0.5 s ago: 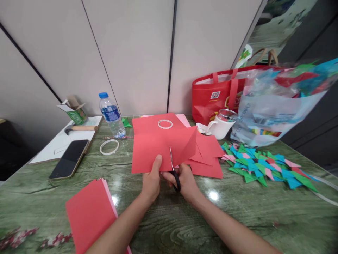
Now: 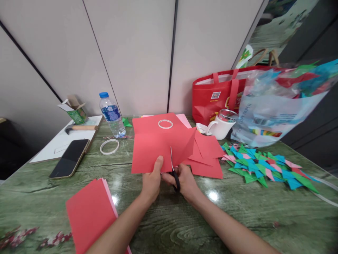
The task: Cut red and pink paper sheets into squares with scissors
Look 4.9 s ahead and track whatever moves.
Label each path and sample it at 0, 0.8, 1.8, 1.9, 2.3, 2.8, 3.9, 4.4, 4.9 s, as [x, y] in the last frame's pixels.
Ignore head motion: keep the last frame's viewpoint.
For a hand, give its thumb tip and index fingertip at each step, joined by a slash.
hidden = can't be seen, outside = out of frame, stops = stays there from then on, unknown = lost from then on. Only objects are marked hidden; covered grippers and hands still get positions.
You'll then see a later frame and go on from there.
black-handled scissors: [174, 172] [174, 171] [174, 170] [174, 170] [174, 170] [171, 175] [204, 147] [197, 153] [208, 148]
red paper sheet: [163, 150] [165, 151] [164, 151] [163, 151] [163, 151] [135, 145] [131, 140] [162, 146] [185, 139]
red paper square: hidden hidden hidden hidden hidden [167, 145] [183, 146] [204, 144] hidden
right hand: [160, 176]/[166, 172] [161, 175]/[169, 177] [161, 174]/[170, 179] [161, 174]/[170, 180] [162, 174]/[170, 179] [163, 192]/[162, 180] [193, 146]/[198, 143] [185, 152]/[190, 150] [197, 145]/[202, 144]

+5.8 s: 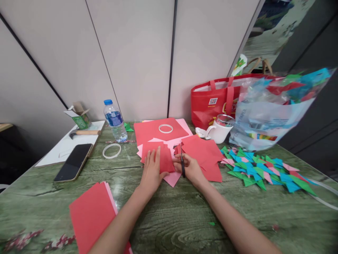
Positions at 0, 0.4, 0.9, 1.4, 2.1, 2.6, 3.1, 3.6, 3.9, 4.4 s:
black-handled scissors: [182, 162] [188, 157] [192, 159] [198, 155] [194, 163] [164, 181] [165, 178] [167, 177] stops
red paper sheet: [161, 157] [164, 155] [175, 149] [177, 174] [172, 153] [147, 146] [149, 150] [154, 152] stops
left hand: [166, 173]/[160, 148] [169, 169]/[159, 144] [172, 165]/[146, 141] [172, 170]/[176, 162] [170, 163]/[164, 156] [147, 148]/[140, 143] [151, 153]/[150, 157] [156, 156]/[153, 155] [159, 156]/[155, 156] [159, 156]/[157, 157]
right hand: [174, 164]/[176, 157] [178, 159]/[180, 153] [180, 159]/[182, 152] [192, 149]/[188, 148] [183, 157]/[186, 157] [154, 188]/[157, 180] [157, 183]/[156, 179] [158, 184]/[160, 178] [160, 182]/[162, 175] [159, 186]/[161, 178]

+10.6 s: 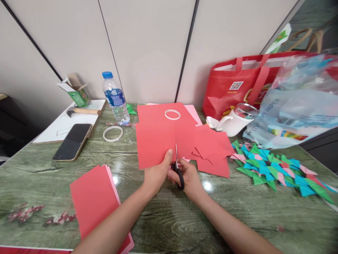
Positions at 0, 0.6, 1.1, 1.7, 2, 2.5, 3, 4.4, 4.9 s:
black-handled scissors: [177, 168] [178, 168] [179, 167] [176, 168] [188, 164] [193, 154] [200, 152] [176, 167] [178, 167]
red paper sheet: hidden [167, 143] [169, 145] [159, 135] [156, 133] [167, 162] [171, 155] [160, 133] [162, 135]
right hand: [164, 173]/[171, 169] [166, 171]/[172, 168] [166, 171]/[174, 169] [164, 171]/[167, 164] [175, 165]/[178, 157] [183, 153]/[183, 151] [191, 149]/[192, 147] [168, 173]/[167, 165] [169, 172]/[167, 161]

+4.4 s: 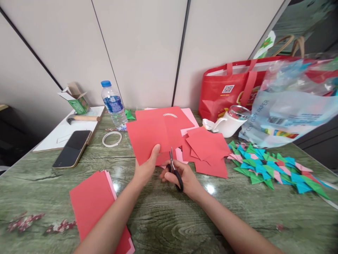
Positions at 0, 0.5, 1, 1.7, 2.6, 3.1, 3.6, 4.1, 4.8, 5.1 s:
red paper sheet: [157, 137] [160, 138] [160, 139] [160, 139] [160, 139] [161, 139] [161, 139] [160, 139] [166, 142] [166, 142]
left hand: [157, 146]/[153, 141] [159, 147]/[156, 143] [161, 147]/[158, 144] [161, 148]/[157, 143] [160, 147]/[156, 142] [159, 147]/[155, 143] [159, 147]/[156, 145] [158, 147]/[153, 142] [163, 150]/[155, 143] [163, 150]/[155, 143]

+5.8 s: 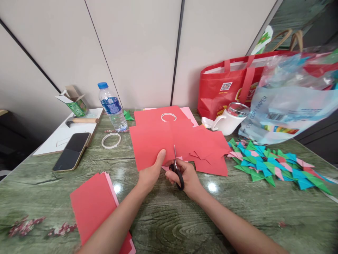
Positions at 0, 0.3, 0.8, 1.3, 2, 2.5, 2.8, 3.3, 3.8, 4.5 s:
black-handled scissors: [176, 168] [177, 168] [178, 168] [178, 168] [178, 167] [179, 167] [179, 166] [180, 166] [180, 166] [183, 160]
red paper sheet: [165, 143] [165, 142] [168, 144] [168, 144] [168, 144] [172, 146] [171, 146] [172, 146] [172, 146] [160, 146]
left hand: [161, 150]/[155, 145] [161, 150]/[155, 145] [163, 151]/[156, 145] [163, 151]/[155, 144] [163, 152]/[157, 147] [166, 154]/[161, 149] [166, 154]/[166, 155] [165, 154]/[165, 153] [165, 154]/[166, 159] [164, 153]/[159, 147]
right hand: [165, 172]/[167, 168] [165, 172]/[167, 168] [165, 173]/[170, 170] [165, 172]/[170, 171] [165, 170]/[168, 168] [166, 171]/[170, 171] [166, 170]/[172, 171] [167, 168]/[171, 172] [167, 167]/[170, 172] [173, 160]/[175, 161]

